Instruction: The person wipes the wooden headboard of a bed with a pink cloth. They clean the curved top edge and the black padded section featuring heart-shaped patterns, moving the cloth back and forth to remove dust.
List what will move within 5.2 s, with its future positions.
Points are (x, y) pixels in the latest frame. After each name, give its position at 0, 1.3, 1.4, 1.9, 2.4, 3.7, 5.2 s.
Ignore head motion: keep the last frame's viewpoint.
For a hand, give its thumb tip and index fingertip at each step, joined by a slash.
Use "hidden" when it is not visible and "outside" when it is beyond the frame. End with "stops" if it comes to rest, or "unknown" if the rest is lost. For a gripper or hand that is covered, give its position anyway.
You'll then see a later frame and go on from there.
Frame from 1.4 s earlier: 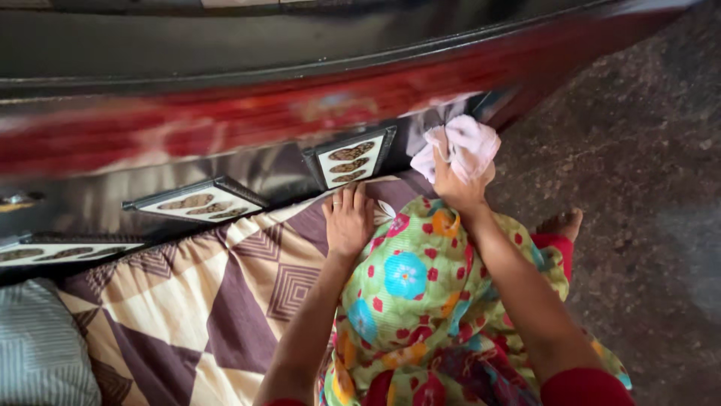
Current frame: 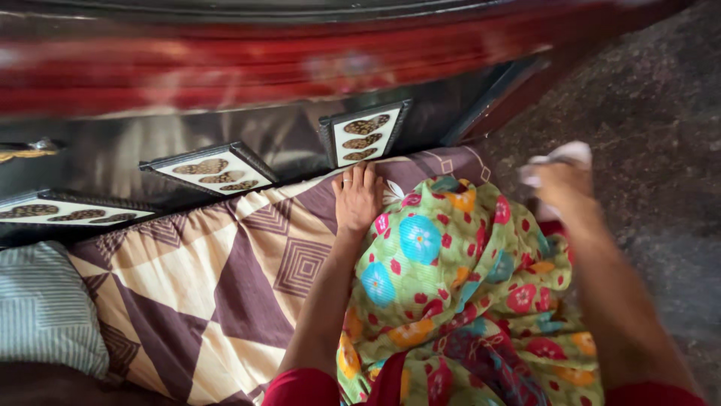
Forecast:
pink cloth: (560, 164) (423, 120) (385, 119) (336, 154) (387, 141) (391, 201) (131, 146)
left hand: (381, 183)/(371, 164) (384, 189)/(378, 168) (384, 190)/(378, 167) (387, 195)/(377, 165) (387, 200)/(386, 177) (391, 233)/(373, 219) (170, 139)/(122, 128)
right hand: (526, 179)/(515, 165) (421, 107)/(458, 71) (361, 132)/(392, 90) (335, 167)/(308, 151) (388, 138)/(376, 115) (409, 184)/(404, 170) (410, 196)/(411, 195)

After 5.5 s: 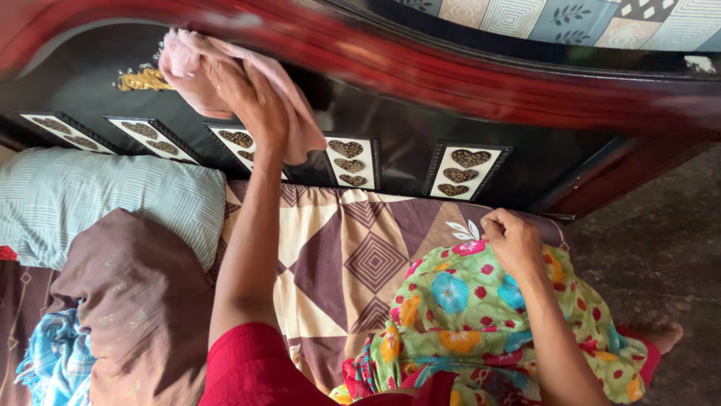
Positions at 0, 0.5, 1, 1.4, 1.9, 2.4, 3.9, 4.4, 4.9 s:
pink cloth: (239, 86) (301, 100) (178, 69) (166, 74) (272, 109) (225, 118) (261, 151) (291, 164) (328, 133)
left hand: (250, 65)/(215, 53) (294, 81)/(276, 61) (159, 54)/(137, 40) (230, 70)/(206, 59) (302, 102)/(279, 90) (253, 98)/(236, 97) (300, 160)/(298, 148) (301, 154)/(297, 159) (354, 141)/(353, 134)

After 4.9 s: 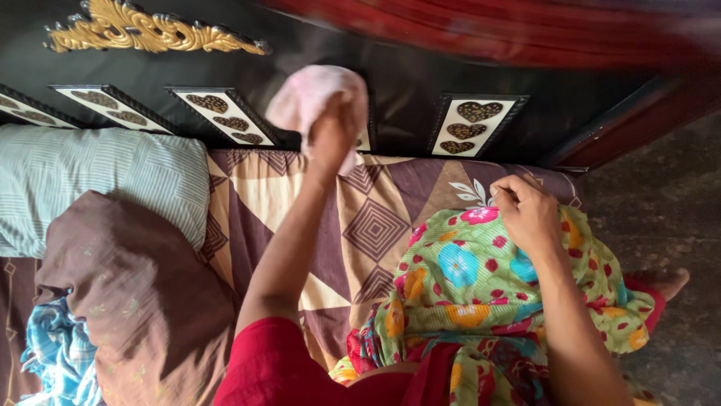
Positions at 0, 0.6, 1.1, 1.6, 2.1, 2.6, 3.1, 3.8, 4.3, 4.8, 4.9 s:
pink cloth: (318, 99) (398, 169) (412, 113) (410, 128) (410, 151) (424, 131) (483, 123) (564, 133) (514, 168) (463, 111) (439, 106)
left hand: (348, 106)/(347, 98) (424, 175)/(422, 161) (424, 110)/(432, 90) (430, 126)/(431, 112) (429, 151)/(425, 154) (424, 118)/(430, 102) (502, 157)/(513, 143) (562, 151)/(577, 140) (510, 184)/(524, 171) (463, 125)/(464, 115) (444, 119)/(445, 107)

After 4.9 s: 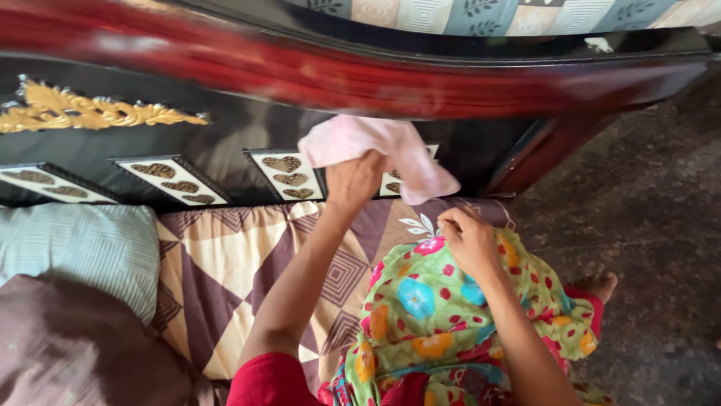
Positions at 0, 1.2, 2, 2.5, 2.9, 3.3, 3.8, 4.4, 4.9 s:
pink cloth: (377, 147) (170, 118) (253, 130) (107, 98) (146, 121) (277, 191) (169, 172) (204, 195) (214, 169)
left hand: (383, 157)/(382, 147) (220, 94)/(211, 104) (277, 130)/(262, 121) (100, 89)/(83, 85) (154, 117)/(139, 112) (268, 183)/(263, 178) (175, 166)/(172, 162) (221, 183)/(210, 183) (212, 171)/(205, 170)

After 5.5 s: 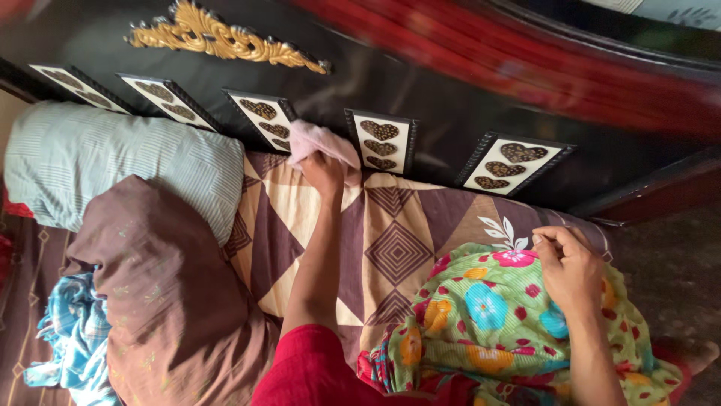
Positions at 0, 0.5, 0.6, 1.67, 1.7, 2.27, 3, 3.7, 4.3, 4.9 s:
pink cloth: (322, 147) (295, 109) (289, 112) (378, 135) (385, 137) (370, 149) (333, 138) (319, 138) (359, 170) (406, 179)
left hand: (325, 143)/(324, 143) (297, 108)/(296, 111) (274, 98)/(275, 101) (415, 158)/(414, 150) (423, 166)/(423, 155) (382, 145)/(382, 142) (358, 136)/(356, 133) (336, 133)/(336, 132) (397, 175)/(377, 171) (434, 194)/(431, 190)

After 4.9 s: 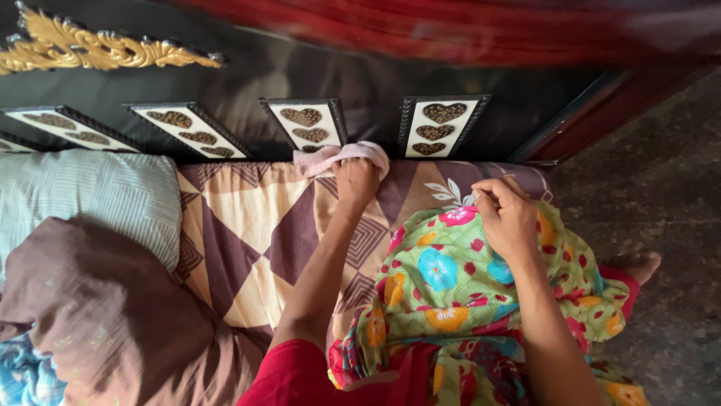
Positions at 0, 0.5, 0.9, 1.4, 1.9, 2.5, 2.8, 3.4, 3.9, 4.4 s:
pink cloth: (344, 157) (362, 147) (370, 152) (399, 123) (395, 167) (434, 126) (477, 140) (465, 121) (457, 168) (389, 169)
left hand: (374, 166)/(370, 163) (386, 149)/(381, 138) (392, 145)/(387, 145) (415, 126)/(410, 106) (397, 161)/(395, 154) (491, 128)/(496, 117) (513, 158)/(525, 143) (456, 143)/(485, 119) (455, 190)/(468, 173) (368, 170)/(366, 163)
right hand: (477, 191)/(477, 186) (479, 192)/(478, 186) (480, 193)/(479, 187) (484, 194)/(484, 188) (485, 195)/(485, 190) (485, 194)/(485, 189) (487, 196)/(487, 189) (488, 197)/(487, 190) (491, 198)/(491, 193) (493, 195)/(493, 188)

